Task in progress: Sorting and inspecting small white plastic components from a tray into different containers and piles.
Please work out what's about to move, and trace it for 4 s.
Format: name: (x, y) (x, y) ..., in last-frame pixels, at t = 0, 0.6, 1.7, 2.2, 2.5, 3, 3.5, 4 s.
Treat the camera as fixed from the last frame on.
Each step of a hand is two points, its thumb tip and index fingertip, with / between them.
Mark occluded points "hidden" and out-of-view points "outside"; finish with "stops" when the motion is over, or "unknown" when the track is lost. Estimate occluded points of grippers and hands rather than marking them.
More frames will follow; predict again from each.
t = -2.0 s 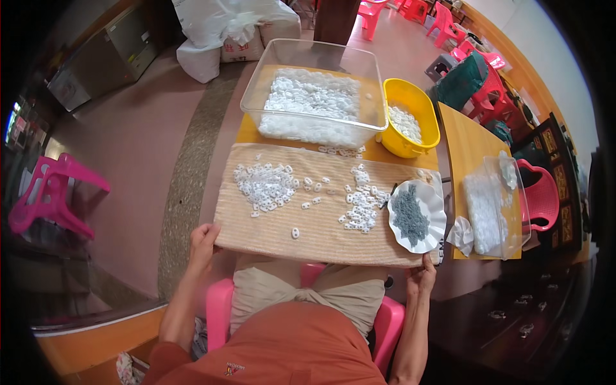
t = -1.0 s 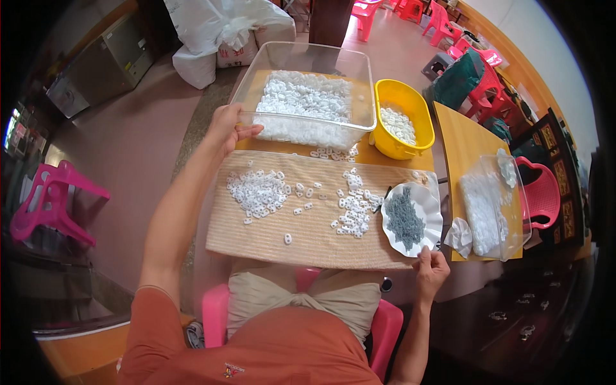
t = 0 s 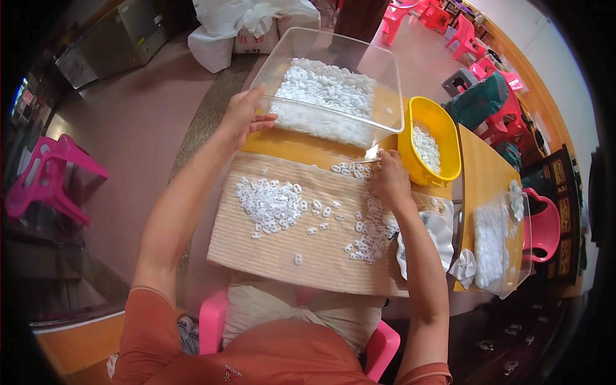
clear plastic tub of white parts: (325, 89) (320, 90) (310, 87) stops
left hand: (263, 86)/(266, 94) (242, 90)/(246, 92) (241, 86)/(240, 96) (241, 87)/(241, 97) (244, 87)/(246, 98) (245, 94)/(246, 94) (246, 94)/(246, 94) (245, 90)/(247, 102)
right hand: (377, 171)/(379, 154) (373, 163)/(373, 161) (372, 123)/(376, 119) (375, 167)/(380, 152) (364, 172)/(367, 160) (346, 174)/(350, 158) (344, 164)/(353, 160) (350, 161)/(359, 160)

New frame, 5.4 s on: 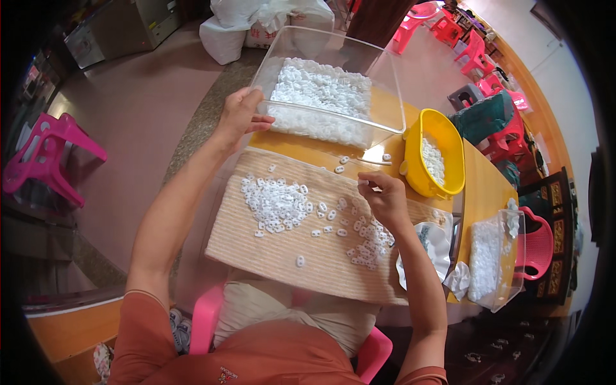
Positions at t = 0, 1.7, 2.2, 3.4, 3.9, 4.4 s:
small white oval plastic piece: hidden (327, 251) (328, 249) (289, 245) stops
right hand: (361, 186)/(361, 176) (321, 259)/(324, 246) (323, 255)/(325, 244) (346, 201)/(353, 193) (364, 175)/(369, 174) (376, 184)/(377, 179)

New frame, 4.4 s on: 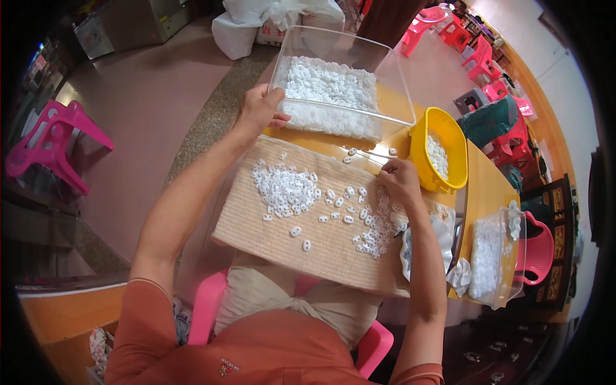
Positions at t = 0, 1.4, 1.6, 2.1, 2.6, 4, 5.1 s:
right hand: (382, 176)/(383, 172) (385, 173)/(389, 167) (387, 173)/(385, 169) (389, 180)/(389, 176) (390, 178)/(390, 176) (352, 163)/(346, 151) (351, 165)/(359, 165)

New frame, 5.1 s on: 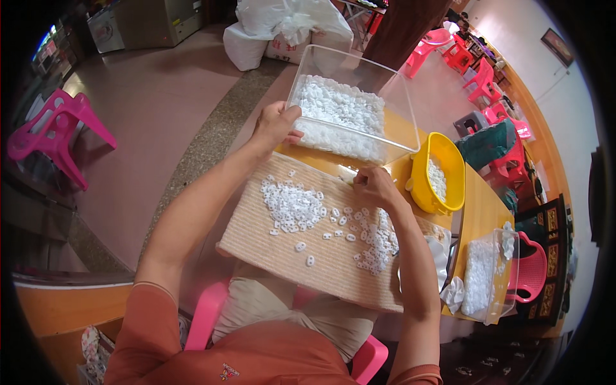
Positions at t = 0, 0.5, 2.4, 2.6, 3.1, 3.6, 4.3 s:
right hand: (355, 186)/(363, 186) (344, 190)/(343, 176) (335, 178)/(338, 171) (341, 193)/(337, 182) (334, 170)/(335, 166) (358, 205)/(357, 183) (353, 213)/(365, 207)

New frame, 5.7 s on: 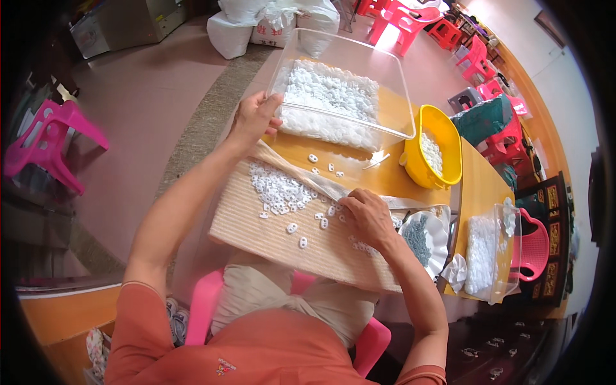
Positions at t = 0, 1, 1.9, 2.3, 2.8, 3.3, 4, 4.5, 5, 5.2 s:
right hand: (350, 215)/(344, 204) (327, 182)/(335, 161) (325, 164)/(327, 162) (339, 167)/(336, 161) (353, 192)/(355, 186) (342, 177)/(339, 175) (314, 193)/(315, 187) (309, 155)/(313, 158) (361, 143)/(366, 123) (391, 148)/(398, 141)

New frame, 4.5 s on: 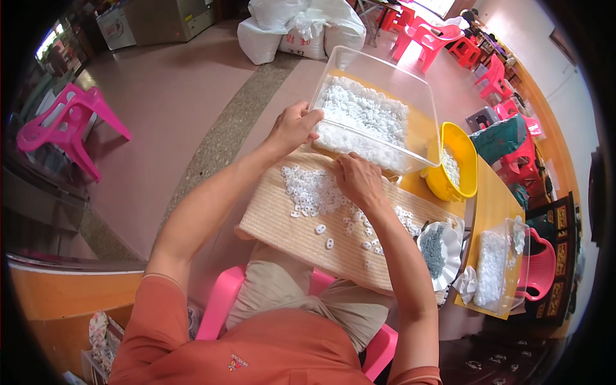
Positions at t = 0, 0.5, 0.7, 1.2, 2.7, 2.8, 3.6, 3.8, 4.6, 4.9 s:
left hand: (321, 113)/(317, 118) (324, 111)/(320, 116) (323, 111)/(320, 116) (311, 102)/(311, 112) (281, 136)/(278, 138) (281, 135)/(278, 137) (278, 133)/(274, 133) (277, 134)/(275, 133) (286, 162)/(286, 147) (311, 210)/(313, 200)
right hand: (339, 164)/(342, 166) (389, 155)/(396, 137) (416, 161)/(423, 156) (419, 169)/(425, 170) (455, 219)/(455, 221) (455, 219)/(456, 221) (457, 214)/(458, 213) (448, 217)/(450, 214) (436, 215)/(437, 211) (407, 221)/(408, 216)

